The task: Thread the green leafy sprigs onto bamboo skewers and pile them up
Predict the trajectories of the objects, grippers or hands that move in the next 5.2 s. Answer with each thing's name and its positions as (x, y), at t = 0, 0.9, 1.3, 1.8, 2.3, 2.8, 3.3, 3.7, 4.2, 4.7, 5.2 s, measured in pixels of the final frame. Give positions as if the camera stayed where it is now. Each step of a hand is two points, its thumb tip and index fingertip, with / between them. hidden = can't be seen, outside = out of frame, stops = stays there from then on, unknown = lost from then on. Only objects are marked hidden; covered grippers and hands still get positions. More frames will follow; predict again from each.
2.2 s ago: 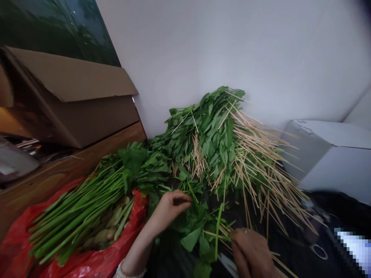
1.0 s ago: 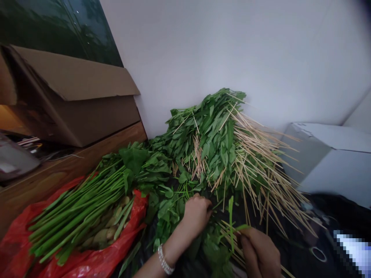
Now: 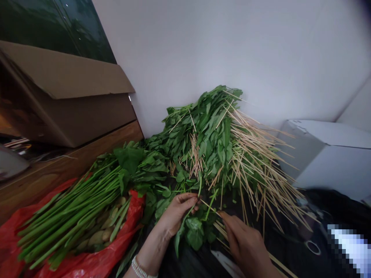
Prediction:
bamboo skewer with threaded greens: (211, 208) (211, 210) (213, 216) (212, 216) (214, 213) (212, 209) (210, 209) (210, 209) (211, 211) (207, 219) (205, 227)
green leafy sprig: (189, 213) (190, 216) (197, 220) (197, 232) (198, 228) hidden hidden hidden hidden hidden hidden
green leafy sprig: hidden hidden hidden (186, 196) (189, 186) (191, 219) (186, 218) (188, 218) (188, 221) (187, 234) (186, 245)
left hand: (199, 199)/(200, 198) (202, 202)/(202, 204) (208, 210)/(208, 214) (182, 191)/(189, 191) (186, 187)/(188, 186) (200, 201)/(199, 202) (197, 198)/(198, 193) (200, 201)/(199, 199) (202, 203)/(201, 202) (188, 190)/(195, 196) (172, 194)/(178, 190)
right hand: (228, 225)/(217, 214) (228, 227)/(217, 216) (228, 228)/(217, 223) (226, 231)/(219, 228) (227, 228)/(220, 225) (227, 224)/(218, 217) (226, 225)/(217, 219) (227, 224)/(218, 218) (227, 225)/(217, 219) (223, 232)/(215, 231) (222, 237)/(213, 238)

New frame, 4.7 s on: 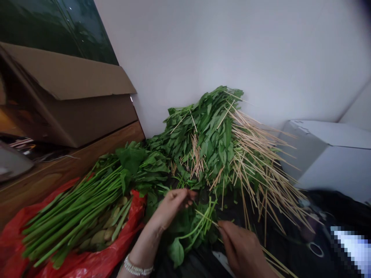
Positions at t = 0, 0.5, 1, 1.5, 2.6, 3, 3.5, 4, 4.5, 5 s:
bamboo skewer with threaded greens: (208, 219) (206, 227) (206, 226) (207, 225) (209, 214) (209, 214) (210, 218) (207, 219) (207, 218) (210, 212)
green leafy sprig: (188, 234) (188, 244) (187, 243) (188, 243) (189, 235) (189, 236) (190, 238) hidden hidden hidden
green leafy sprig: hidden (179, 189) (185, 183) (170, 193) (189, 209) (189, 211) (193, 221) hidden hidden hidden
green leafy sprig: hidden hidden hidden hidden hidden hidden hidden hidden (181, 184) (186, 205)
left hand: (189, 190)/(196, 196) (173, 194)/(179, 190) (177, 185)/(180, 181) (166, 180)/(162, 172) (197, 205)/(196, 201) (198, 206)/(196, 204) (206, 216)/(203, 216) (178, 174)/(180, 173) (180, 181)/(182, 178) (196, 201)/(196, 198)
right hand: (225, 232)/(217, 231) (223, 237)/(214, 238) (223, 236)/(217, 239) (223, 235)/(218, 240) (226, 227)/(216, 222) (225, 228)/(215, 223) (226, 231)/(214, 226) (224, 232)/(214, 229) (224, 230)/(215, 226) (227, 228)/(217, 219)

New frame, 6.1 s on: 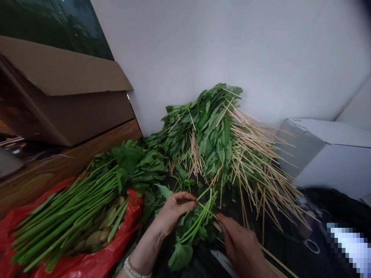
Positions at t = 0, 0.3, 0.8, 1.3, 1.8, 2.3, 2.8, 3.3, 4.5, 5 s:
green leafy sprig: hidden hidden hidden (177, 177) (176, 170) (174, 176) (183, 196) (192, 209) (195, 215) (198, 217)
left hand: (198, 205)/(196, 201) (199, 207)/(197, 203) (201, 214)/(200, 212) (175, 173)/(178, 173) (173, 164)/(169, 155) (176, 171)/(169, 144) (181, 181)/(183, 174) (196, 197)/(195, 193) (201, 201)/(200, 200) (206, 208)/(204, 210)

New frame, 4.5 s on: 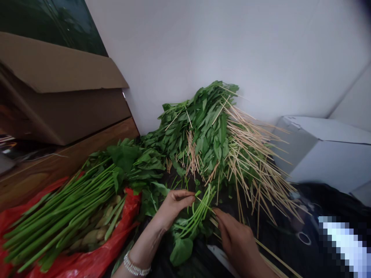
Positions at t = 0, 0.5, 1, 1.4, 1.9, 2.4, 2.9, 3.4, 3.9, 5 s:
bamboo skewer with threaded greens: (205, 205) (206, 208) (200, 227) (200, 226) (200, 220) (201, 219) (208, 209) (207, 205) (206, 204) (207, 208)
green leafy sprig: hidden hidden (187, 194) (187, 194) (187, 194) (186, 193) (148, 179) (182, 210) (182, 212) (184, 216)
left hand: (197, 198)/(197, 197) (202, 205)/(200, 207) (174, 176)/(176, 177) (190, 183)/(184, 185) (185, 181)/(184, 183) (184, 179)/(183, 181) (138, 162)/(139, 158) (195, 192)/(195, 191) (196, 196)/(197, 197) (205, 207)/(203, 207)
right hand: (222, 221)/(212, 211) (221, 223)/(211, 215) (215, 237)/(208, 231) (214, 235)/(207, 230) (215, 231)/(208, 226) (217, 230)/(209, 225) (221, 225)/(214, 217) (222, 220)/(215, 212) (222, 220)/(214, 211) (221, 222)/(212, 214)

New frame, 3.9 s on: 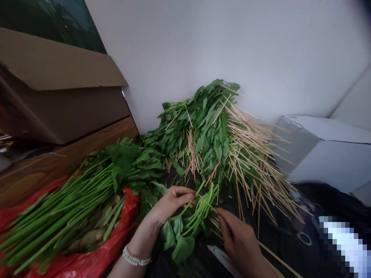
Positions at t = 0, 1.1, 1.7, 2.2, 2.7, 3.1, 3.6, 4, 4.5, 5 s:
bamboo skewer with threaded greens: (206, 204) (207, 208) (209, 209) (206, 211) (204, 212) (204, 213) (204, 213) (207, 206) stops
green leafy sprig: (183, 212) (184, 217) (186, 219) (186, 226) (183, 229) (183, 229) hidden hidden hidden hidden
green leafy sprig: hidden hidden hidden hidden (169, 189) (169, 186) (171, 208) (177, 219) stops
left hand: (197, 196)/(197, 197) (205, 207)/(203, 207) (204, 206)/(205, 201) (183, 184)/(187, 182) (173, 181)/(172, 177) (168, 167)/(168, 166) (184, 176)/(183, 171) (194, 198)/(195, 195) stops
right hand: (223, 220)/(214, 211) (221, 222)/(212, 214) (224, 222)/(213, 214) (222, 224)/(213, 219) (219, 225)/(211, 220) (219, 226)/(211, 221) (220, 225)/(211, 221) (224, 220)/(214, 213) stops

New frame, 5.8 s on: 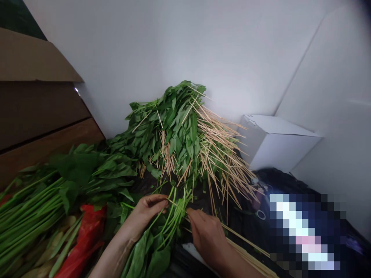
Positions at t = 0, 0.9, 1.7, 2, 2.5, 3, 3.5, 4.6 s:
bamboo skewer with threaded greens: (180, 208) (173, 215) (171, 214) (172, 213) (175, 207) (175, 207) (175, 208) hidden
green leafy sprig: (149, 229) (141, 242) (141, 240) (141, 240) hidden hidden hidden hidden
green leafy sprig: hidden hidden (143, 183) (127, 194) (146, 216) (146, 217) (149, 218) hidden
left hand: (170, 202)/(169, 199) (132, 180)/(136, 179) (139, 172)/(139, 170) (128, 172)/(129, 169) (158, 197)/(160, 197) (160, 199)/(162, 199) (163, 201)/(162, 202) (159, 187)/(158, 187)
right hand: (196, 219)/(186, 215) (190, 226)/(182, 221) (189, 227)/(183, 223) (190, 225)/(182, 221) (192, 221)/(185, 214) stops

